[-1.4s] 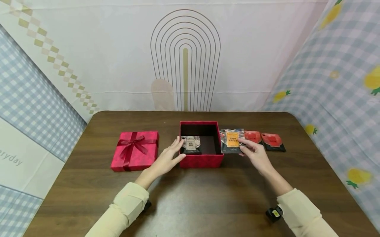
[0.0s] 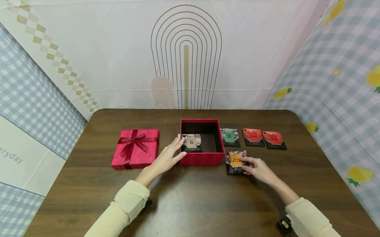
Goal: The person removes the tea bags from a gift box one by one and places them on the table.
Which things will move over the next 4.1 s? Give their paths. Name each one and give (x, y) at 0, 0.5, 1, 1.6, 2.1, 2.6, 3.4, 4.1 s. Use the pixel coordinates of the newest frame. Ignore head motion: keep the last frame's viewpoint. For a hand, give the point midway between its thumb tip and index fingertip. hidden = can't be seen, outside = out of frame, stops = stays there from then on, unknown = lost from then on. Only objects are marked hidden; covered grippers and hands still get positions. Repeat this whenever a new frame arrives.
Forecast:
right hand: (242, 163) (239, 163) (240, 164) (234, 140) (210, 132) (196, 134) (196, 140) (195, 136)

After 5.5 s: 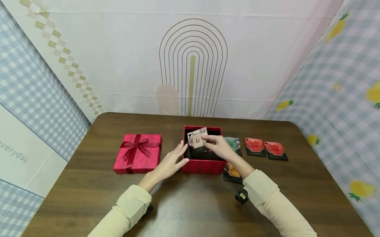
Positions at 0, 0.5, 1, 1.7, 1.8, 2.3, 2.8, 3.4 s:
tea bag with beige label: (198, 142) (209, 141) (224, 146) (241, 152) (244, 153) (256, 165) (261, 174) (260, 174)
right hand: (204, 140) (216, 141) (231, 147) (248, 153) (251, 154) (262, 166) (267, 175) (269, 174)

